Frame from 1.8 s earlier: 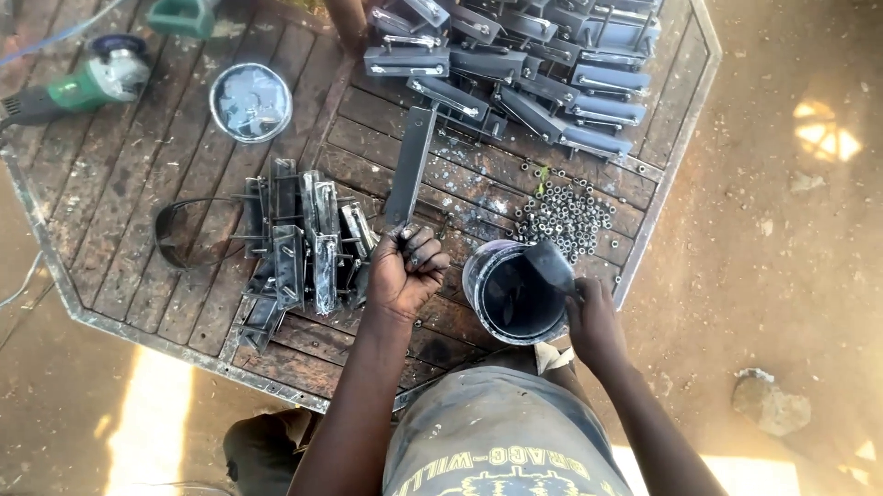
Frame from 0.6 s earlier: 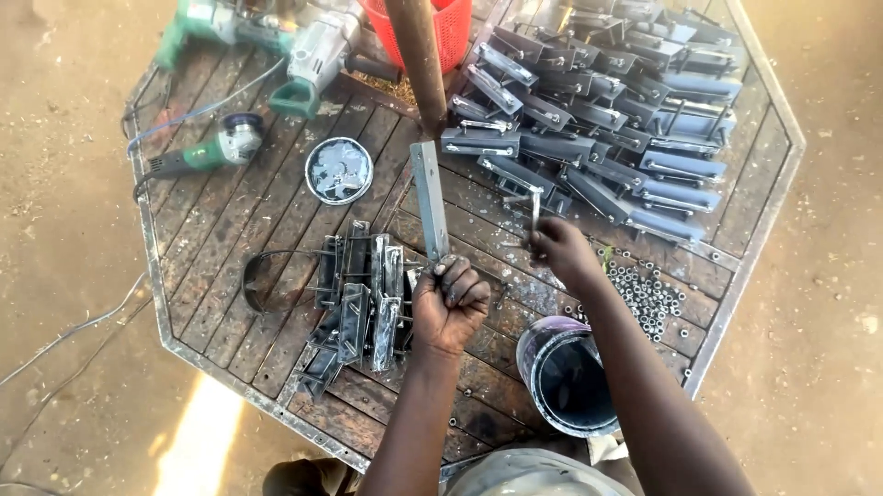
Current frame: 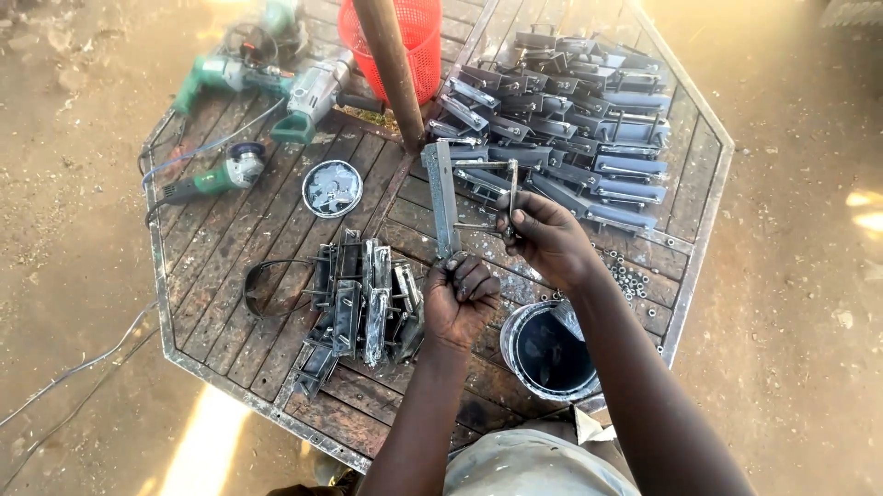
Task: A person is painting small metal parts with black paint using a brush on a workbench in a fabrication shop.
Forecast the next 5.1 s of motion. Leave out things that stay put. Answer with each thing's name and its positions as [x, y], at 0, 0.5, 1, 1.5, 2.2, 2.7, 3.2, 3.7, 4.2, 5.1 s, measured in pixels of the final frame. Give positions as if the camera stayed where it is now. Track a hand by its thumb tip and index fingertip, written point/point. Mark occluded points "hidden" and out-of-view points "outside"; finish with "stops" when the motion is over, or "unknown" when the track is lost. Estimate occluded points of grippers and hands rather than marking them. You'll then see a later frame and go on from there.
flat metal plate with holes: [441, 200] [456, 211] [477, 220] [489, 229] [510, 264] [515, 311] [479, 231] [444, 263] [439, 268] [437, 285]
metal U-bolt bracket: [505, 196] [518, 216] [541, 229] [530, 236] [520, 263] [520, 302] [485, 296] [454, 291] [428, 286] [424, 305]
paintbrush with rag-wrapped handle: [570, 320] [570, 320] [570, 320] [570, 320] [570, 320] [570, 320] [570, 320] [570, 320] [597, 337] [581, 346]
left hand: [455, 260]/[447, 270] [470, 273]/[462, 284] [488, 283]/[478, 294] [497, 290]/[487, 307] [495, 303]/[490, 317] [488, 304]/[488, 324] [479, 270]/[478, 280] [458, 273]/[452, 285] [450, 290]/[433, 309] [451, 309]/[398, 302]
right hand: [515, 216]/[500, 205] [527, 236]/[512, 224] [546, 249]/[531, 231] [538, 254]/[542, 241] [554, 236]/[545, 221] [530, 297]/[527, 291] [482, 237]/[496, 242] [458, 288]/[467, 285] [584, 335]/[606, 315] [572, 343]/[584, 337]

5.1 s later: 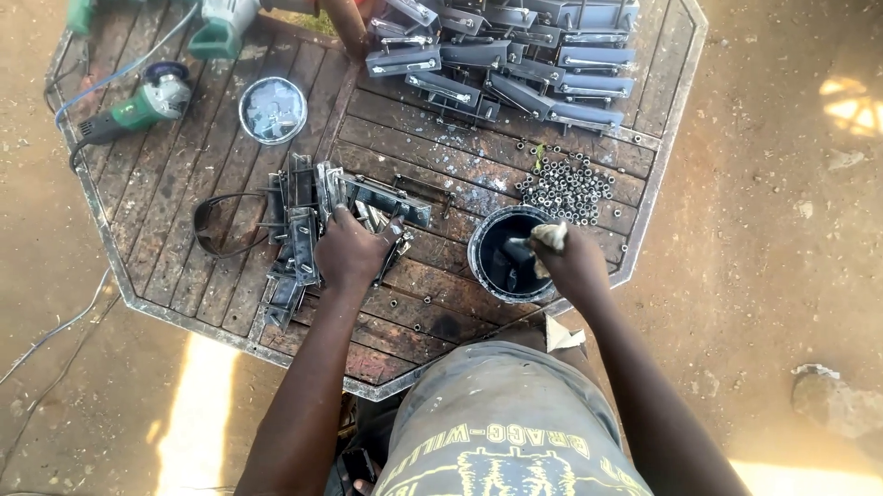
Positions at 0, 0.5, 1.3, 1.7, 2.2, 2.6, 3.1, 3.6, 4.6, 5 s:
flat metal plate with holes: [389, 200] [379, 207] [425, 192] [434, 193] [441, 186] [446, 193] [473, 222] [491, 233] [509, 223] [484, 168]
metal U-bolt bracket: [378, 222] [369, 229] [402, 219] [412, 221] [421, 215] [425, 216] hidden hidden hidden [458, 190]
paintbrush with rag-wrapped handle: [537, 245] [529, 232] [531, 223] [541, 230] [536, 240] [554, 247] [576, 258] [566, 271] [564, 254] [639, 264]
left hand: [405, 223]/[352, 222] [395, 228]/[342, 227] [435, 236]/[381, 198] [440, 234]/[393, 195] [457, 234]/[399, 190] [465, 232]/[400, 183] [469, 223]/[427, 204] [455, 215]/[450, 205] [467, 203]/[464, 205] [497, 201]/[442, 156]
right hand: [532, 245]/[544, 239] [527, 237]/[537, 227] [549, 220]/[546, 221] [563, 226]/[559, 231] [559, 235]/[554, 239] [570, 241]/[575, 241] [567, 260]/[569, 249] [557, 269]/[561, 257] [555, 248]/[560, 239] [645, 256]/[654, 256]

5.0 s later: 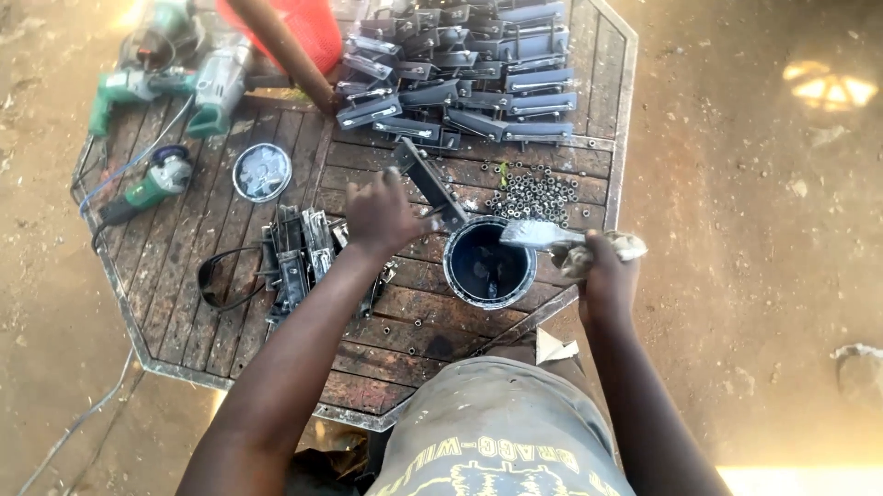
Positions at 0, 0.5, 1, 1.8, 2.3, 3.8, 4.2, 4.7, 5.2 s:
flat metal plate with holes: [430, 183] [423, 195] [430, 198] [438, 190] [440, 233] [423, 217] [430, 214] [366, 266] [378, 253]
metal U-bolt bracket: [411, 207] [401, 217] [408, 217] [415, 214] [416, 247] [419, 249] [425, 245] [395, 266] [369, 284]
paintbrush with rag-wrapped handle: [568, 240] [510, 226] [535, 228] [530, 235] [570, 215] [519, 208] [512, 208] [542, 227] [531, 242]
left hand: [445, 210]/[394, 180] [431, 223]/[385, 190] [423, 218]/[393, 190] [450, 231]/[397, 185] [441, 273]/[422, 241] [391, 201]/[433, 240] [417, 214]/[446, 232] [357, 251]/[342, 285] [373, 254]/[382, 296]
right hand: [579, 234]/[589, 233] [534, 224]/[530, 226] [560, 218]/[560, 221] [556, 231]/[549, 233] [596, 211]/[600, 204] [548, 203]/[553, 201] [514, 198]/[536, 191] [558, 225]/[568, 217] [546, 254]/[555, 252]

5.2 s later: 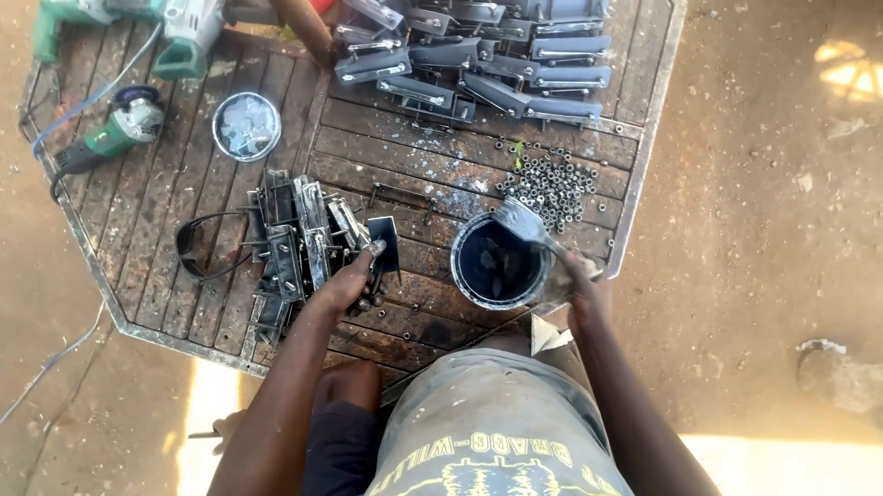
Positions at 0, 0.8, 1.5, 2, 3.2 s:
flat metal plate with holes: [384, 244] [339, 198] [363, 192] [407, 201] [436, 217]
metal U-bolt bracket: [373, 277] [334, 229] [355, 226] [391, 228] [417, 246]
paintbrush with rag-wrapped handle: [546, 241] hidden hidden hidden [573, 281]
metal U-bolt bracket: [402, 198] [386, 193] [354, 115] [415, 187] [426, 247]
left hand: [378, 246]/[385, 289] [311, 197]/[352, 236] [332, 187]/[379, 237] [374, 194]/[420, 251] [407, 205]/[450, 271]
right hand: [562, 259]/[572, 256] [423, 206]/[422, 193] [436, 151]/[428, 146] [474, 212]/[463, 205] [469, 254]/[476, 237]

